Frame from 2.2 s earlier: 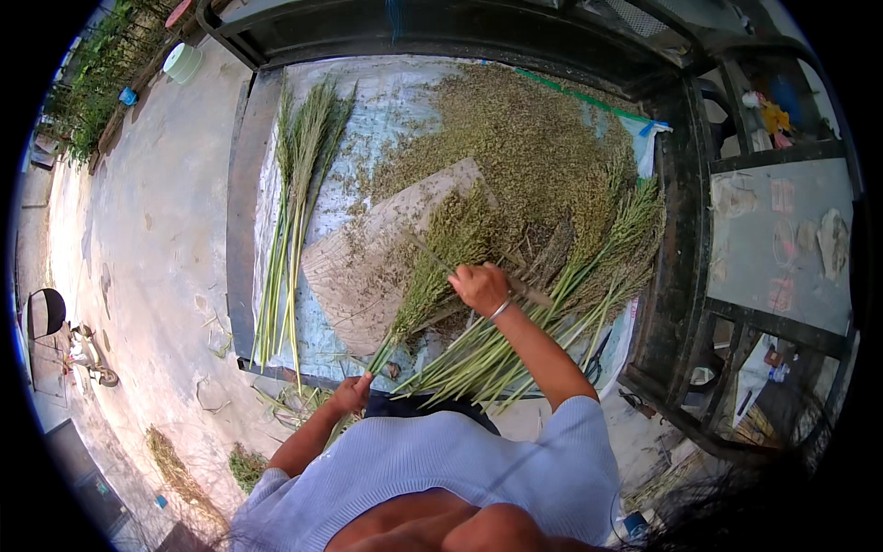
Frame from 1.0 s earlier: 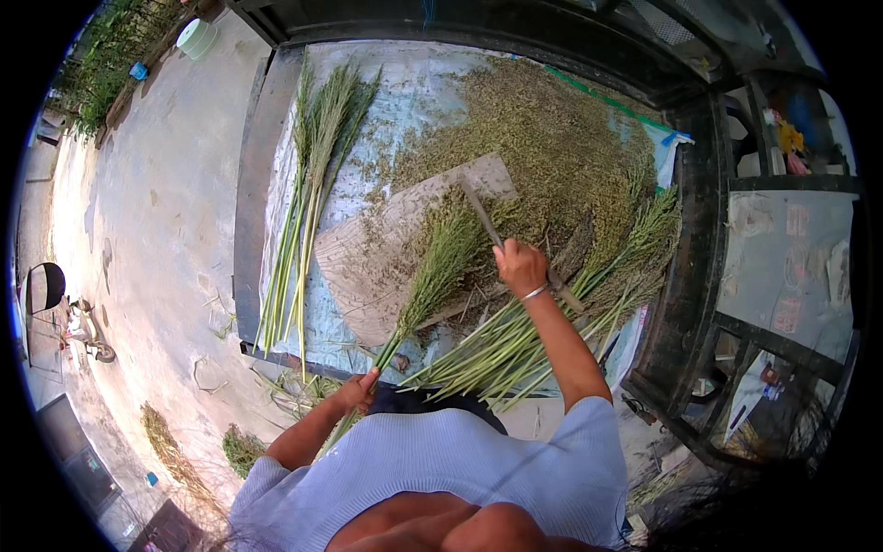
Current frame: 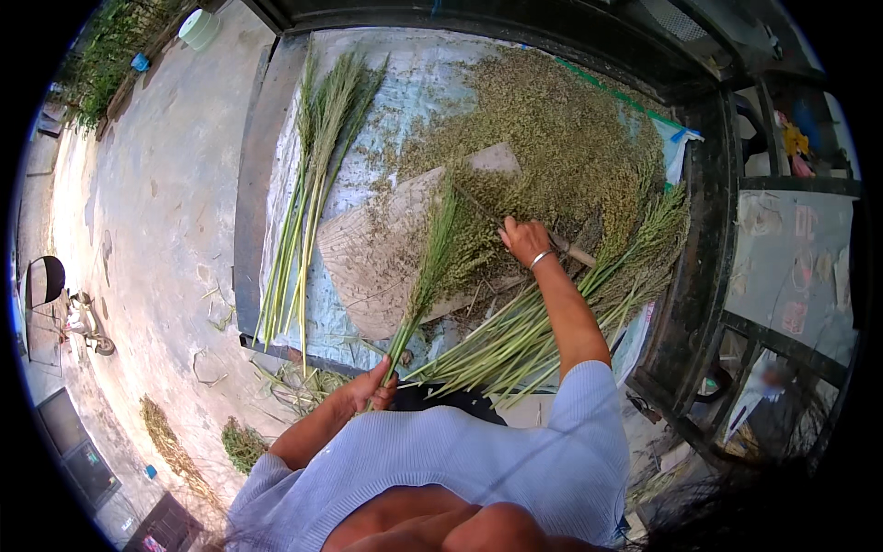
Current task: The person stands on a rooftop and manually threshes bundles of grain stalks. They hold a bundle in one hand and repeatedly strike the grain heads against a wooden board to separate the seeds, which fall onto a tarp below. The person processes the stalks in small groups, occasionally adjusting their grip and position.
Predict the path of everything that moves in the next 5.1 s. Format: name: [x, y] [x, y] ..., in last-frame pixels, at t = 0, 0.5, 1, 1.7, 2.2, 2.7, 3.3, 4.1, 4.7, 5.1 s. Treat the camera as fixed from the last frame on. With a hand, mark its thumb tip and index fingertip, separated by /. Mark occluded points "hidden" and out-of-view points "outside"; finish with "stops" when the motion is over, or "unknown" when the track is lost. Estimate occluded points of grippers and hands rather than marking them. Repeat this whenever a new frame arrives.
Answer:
bundle of green grain stalks: [417, 306] [421, 300] [427, 281] [412, 288] [418, 275] [410, 280] [426, 288] [418, 284] [415, 279] [410, 281]
long knife with wooden handle: [521, 230] [481, 280] [458, 304] [518, 239] [458, 292] [458, 299] [478, 296] [533, 247] [523, 247] [553, 230]
left hand: [384, 356]/[383, 388] [388, 358]/[388, 390] [396, 340]/[393, 361] [377, 344]/[358, 352] [372, 340]/[350, 346] [367, 335]/[345, 341] [388, 365]/[386, 367] [385, 347]/[363, 347] [376, 342]/[356, 343] [374, 345]/[357, 349]
right hand: [501, 232]/[511, 228] [460, 280]/[473, 279] [442, 297]/[457, 293] [500, 233]/[513, 234] [443, 288]/[456, 284] [431, 293]/[445, 289] [456, 293]/[472, 293] [517, 239]/[528, 236] [500, 246]/[512, 244] [541, 216]/[554, 219]

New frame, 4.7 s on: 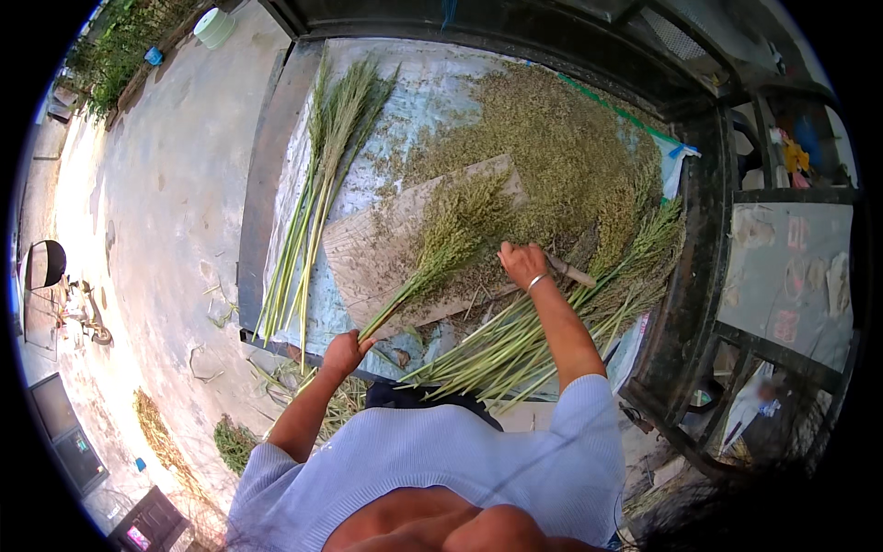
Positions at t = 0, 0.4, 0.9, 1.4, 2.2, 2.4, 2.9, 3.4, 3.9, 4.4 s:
long knife with wooden handle: [521, 257] [551, 240] [530, 232] [485, 302] [490, 265] [552, 219] [533, 247] [534, 255] [514, 265] [468, 301]
left hand: [374, 341]/[355, 342] [373, 344]/[356, 347] [378, 337]/[369, 347] [368, 334]/[357, 320] [391, 336]/[386, 349] [385, 330]/[376, 341] [384, 331]/[374, 340] [378, 333]/[370, 342] [377, 339]/[372, 359] [383, 336]/[380, 362]
right hand: [500, 254]/[511, 254] [540, 227]/[552, 230] [522, 219]/[532, 217] [464, 293]/[480, 295] [470, 263]/[481, 262] [536, 211]/[546, 211] [514, 240]/[526, 240] [518, 247]/[529, 249] [499, 259]/[511, 260] [449, 296]/[463, 294]

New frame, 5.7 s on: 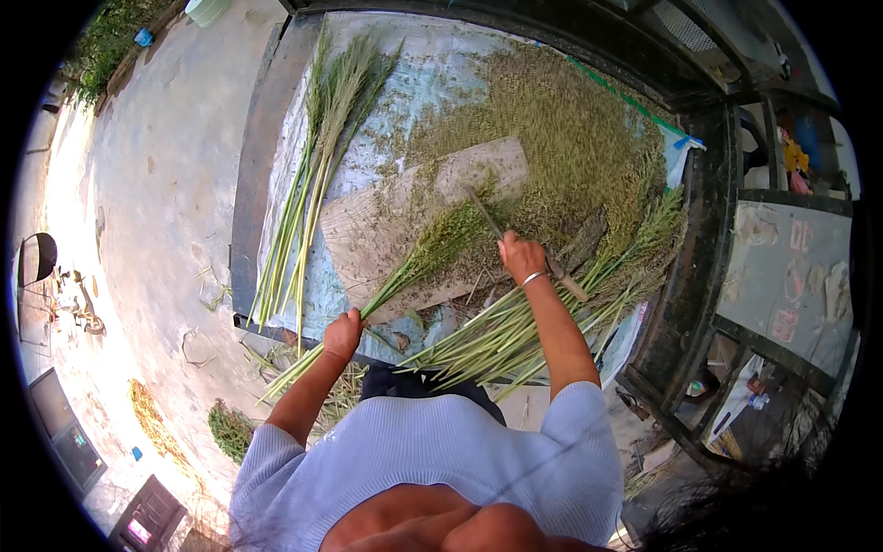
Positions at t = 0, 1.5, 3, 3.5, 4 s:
bundle of green grain stalks: [406, 272] [404, 254] [461, 274] [467, 296] [460, 301]
long knife with wooden handle: [519, 250] [558, 233] [465, 326] [467, 349] [456, 358]
left hand: [366, 325]/[353, 322] [367, 307]/[361, 292] [435, 326]/[431, 324] [441, 336]/[440, 339] [439, 340]/[432, 350]
right hand: [499, 242]/[509, 242] [549, 221]/[562, 221] [453, 290]/[449, 304] [455, 320]/[454, 326] [443, 336]/[437, 330]

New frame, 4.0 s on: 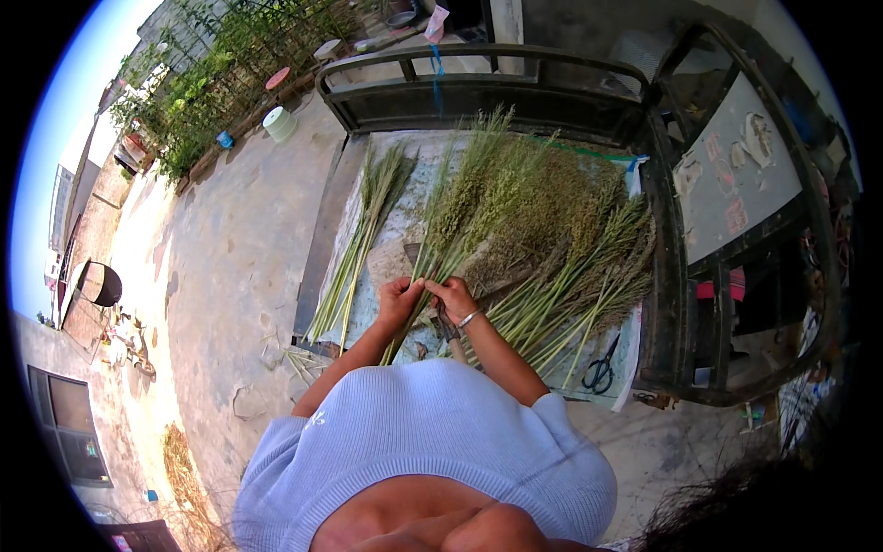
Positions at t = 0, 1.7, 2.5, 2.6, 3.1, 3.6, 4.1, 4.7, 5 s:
bundle of green grain stalks: [436, 257] [437, 272] [444, 291] [444, 293] [436, 293] [430, 288] [429, 286] [431, 288] [442, 286]
long knife with wooden handle: [440, 308] [509, 292] [471, 314] [471, 313] [541, 255] [524, 261] [520, 270] [502, 254] [472, 283]
left hand: [423, 282]/[420, 293] [422, 308]/[413, 318] [430, 317]/[430, 329] [431, 319]/[430, 331] [420, 315]/[415, 329] [412, 311]/[402, 323] [410, 310]/[402, 322] [407, 309]/[402, 328] [415, 305]/[411, 328]
right hand: [428, 285]/[426, 284] [499, 294]/[516, 274] [458, 316]/[468, 311] [460, 315]/[469, 309] [528, 254]/[539, 250] [517, 262]/[526, 261] [508, 270]/[518, 269] [492, 252]/[502, 251] [460, 280]/[470, 276]

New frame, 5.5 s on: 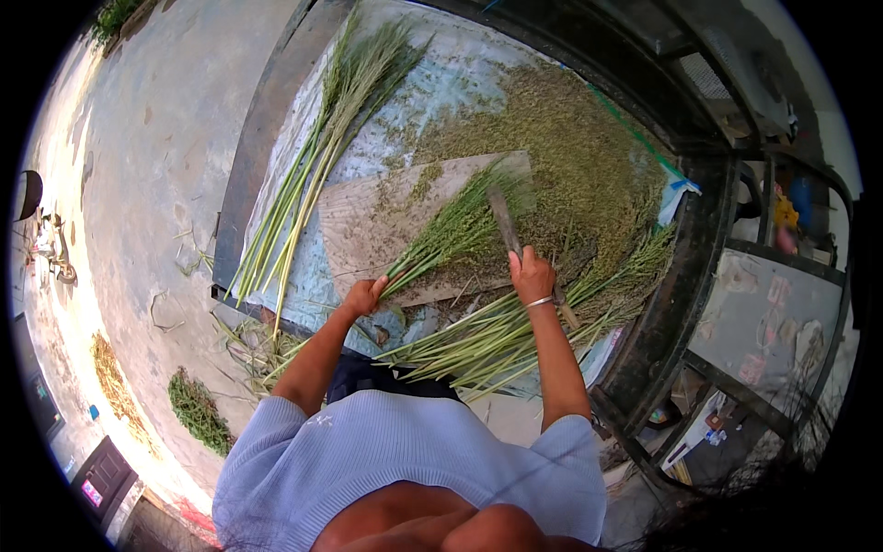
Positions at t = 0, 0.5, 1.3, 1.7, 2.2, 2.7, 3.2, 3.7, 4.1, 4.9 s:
bundle of green grain stalks: [421, 257] [418, 263] [444, 273] [433, 254] [435, 257] [433, 257] [435, 256] [433, 261] stops
long knife with wooden handle: [524, 266] [483, 313] [482, 320] [502, 325] [473, 313] [494, 298] [492, 289] [494, 282] [493, 287] [505, 263]
left hand: [385, 278]/[380, 296] [386, 286]/[387, 296] [413, 306]/[419, 324] [408, 294]/[402, 299] [411, 296]/[406, 305] [412, 303]/[397, 305] [405, 287]/[398, 303] [403, 284]/[406, 288] [417, 295]/[410, 287] [404, 277]/[402, 295]
right hand: [513, 254]/[526, 256] [470, 308]/[485, 309] [469, 314]/[483, 307] [494, 321]/[499, 324] [458, 309]/[472, 310] [482, 290]/[494, 291] [474, 279]/[487, 280] [482, 274]/[495, 275] [482, 277]/[494, 279] [490, 255]/[501, 257]

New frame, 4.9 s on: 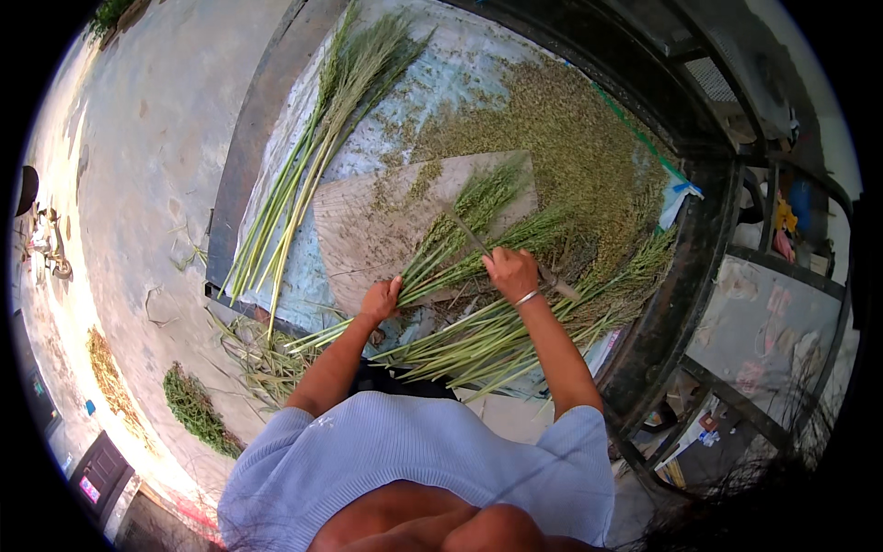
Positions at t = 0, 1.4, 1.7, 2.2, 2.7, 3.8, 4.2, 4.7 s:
long knife with wooden handle: [504, 265] [546, 226] [497, 271] [492, 275] [490, 277] [542, 238] [501, 264] [503, 255]
left hand: [400, 278]/[398, 295] [403, 273]/[392, 276] [409, 287]/[392, 265] [397, 309]/[389, 299] [409, 326]/[394, 325] [399, 323]/[389, 330] [392, 322]/[383, 324] [390, 323]/[382, 322]
right hand: [489, 256]/[500, 258] [533, 215]/[544, 220] [480, 263]/[494, 266] [478, 265]/[490, 270] [477, 266]/[488, 269] [526, 230]/[537, 238] [488, 257]/[501, 261] [486, 249]/[499, 252]

